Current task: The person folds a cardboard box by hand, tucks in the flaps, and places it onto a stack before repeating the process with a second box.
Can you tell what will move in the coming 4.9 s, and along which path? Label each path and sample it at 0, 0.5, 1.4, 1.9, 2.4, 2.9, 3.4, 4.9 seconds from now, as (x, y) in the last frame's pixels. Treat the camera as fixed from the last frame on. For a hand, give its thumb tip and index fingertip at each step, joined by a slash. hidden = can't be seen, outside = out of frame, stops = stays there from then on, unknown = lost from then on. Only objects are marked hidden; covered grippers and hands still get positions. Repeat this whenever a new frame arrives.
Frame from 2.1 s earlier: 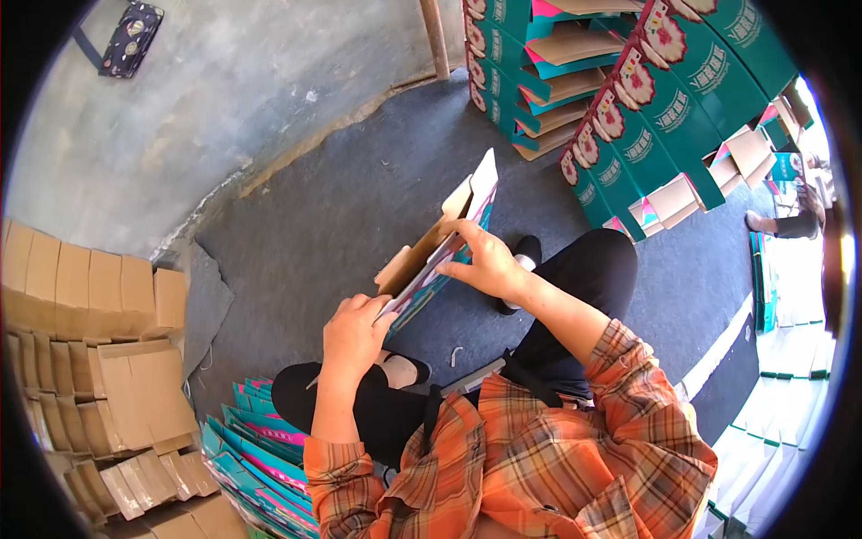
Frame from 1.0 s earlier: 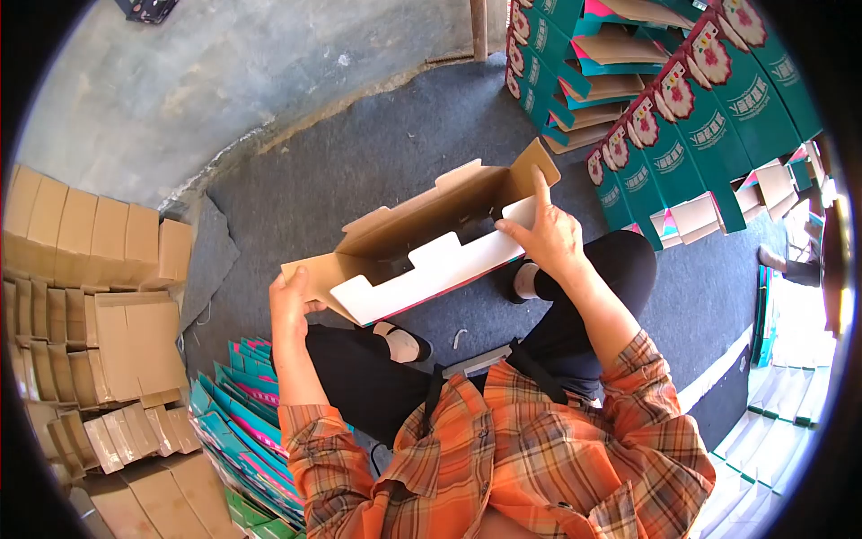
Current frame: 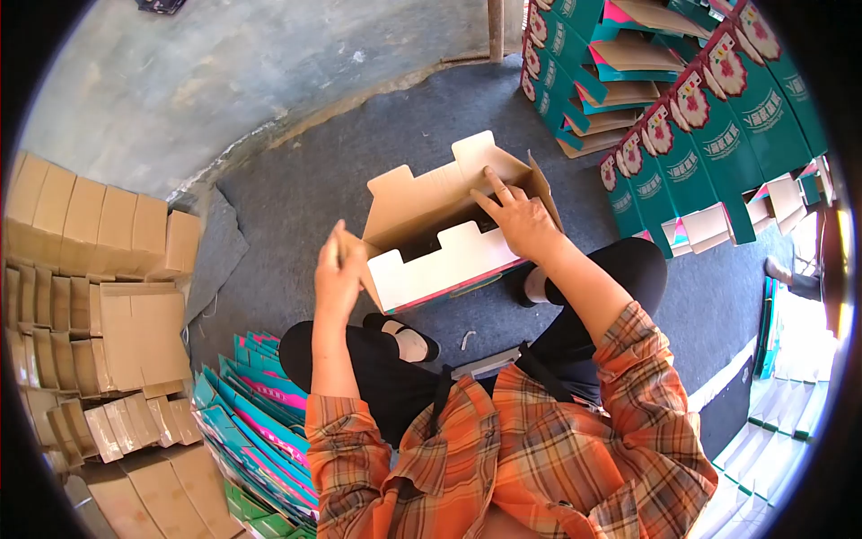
teal and pink printed cardboard box: (451, 229) (456, 231) (463, 239) (466, 242) (472, 272) (446, 209) (451, 245) (456, 249)
left hand: (359, 242)/(343, 221) (399, 258)/(382, 226) (407, 251)/(397, 237) (420, 253)/(397, 217) (355, 239)/(366, 243) (372, 259)/(359, 245) (378, 268)/(383, 266) (405, 287)/(397, 257)
right hand: (506, 216)/(477, 188) (536, 196)/(520, 185) (525, 197)/(514, 171) (507, 219)/(512, 169) (534, 171)/(535, 193) (539, 173)/(536, 179) (534, 212)/(529, 213) (522, 223)/(507, 188)

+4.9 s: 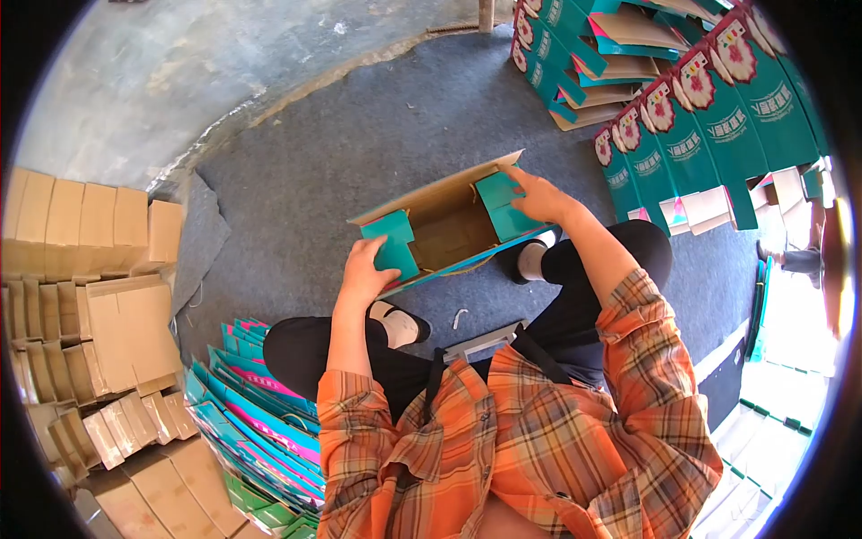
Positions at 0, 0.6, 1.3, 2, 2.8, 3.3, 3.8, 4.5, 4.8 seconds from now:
teal and pink printed cardboard box: (447, 226) (446, 218) (448, 215) (450, 213) (460, 207) (468, 212) (504, 151) (628, 150) (606, 163)
left hand: (394, 268)/(384, 236) (409, 272)/(391, 231) (438, 269)/(424, 221) (441, 266)/(428, 222) (457, 260)/(439, 211) (456, 263)/(435, 213) (438, 236)/(408, 196) (415, 244)/(406, 226) (417, 242)/(409, 226)
right hand: (517, 199)/(502, 162) (509, 195)/(499, 169) (489, 238)/(472, 198) (491, 244)/(475, 206) (502, 216)/(486, 199) (504, 232)/(489, 208) (544, 179)/(529, 152) (607, 219)/(624, 205) (590, 217)/(579, 223)

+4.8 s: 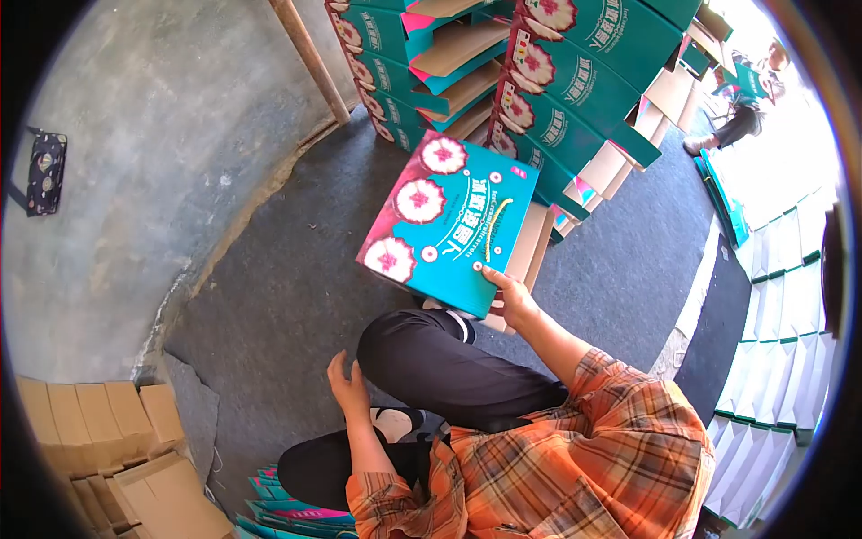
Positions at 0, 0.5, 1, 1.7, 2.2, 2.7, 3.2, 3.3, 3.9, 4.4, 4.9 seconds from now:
teal and pink printed cardboard box: (455, 225) (487, 233) (488, 236) (494, 227) (492, 205) stops
teal and pink printed cardboard box: hidden hidden hidden hidden hidden hidden outside outside outside outside (170, 390)
left hand: (354, 360)/(343, 348) (368, 358)/(357, 348) (321, 376)/(309, 356) (233, 474)/(226, 462) (251, 467)/(246, 460) (309, 497)/(296, 495) outside outside outside unknown
right hand: (484, 264)/(483, 270) (494, 266)/(492, 276) (483, 290)/(489, 290) (490, 272)/(499, 270) (502, 277)/(494, 278) (480, 268)/(474, 267) (469, 263)/(464, 259) (470, 263)/(464, 258) (468, 245)/(460, 237) (379, 225)/(373, 211) (330, 302)/(323, 255)

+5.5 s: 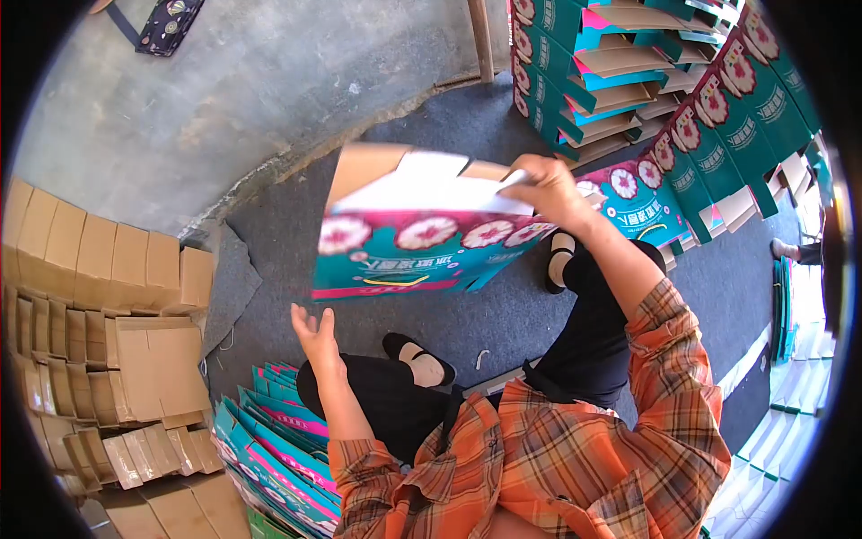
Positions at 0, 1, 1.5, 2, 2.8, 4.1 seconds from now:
teal and pink printed cardboard box: (431, 229) (409, 241) (440, 272) (443, 265) (444, 276) (436, 287)
left hand: (330, 306)/(297, 299) (285, 313)/(283, 299) (360, 311)/(335, 279) (360, 260)/(363, 256) (364, 288)/(367, 285) (338, 348)/(310, 331)
right hand: (505, 189)/(505, 181) (465, 266)/(458, 262) (475, 270)/(473, 265) (507, 278)/(513, 277) (509, 292)/(511, 280) (516, 260)/(500, 228)

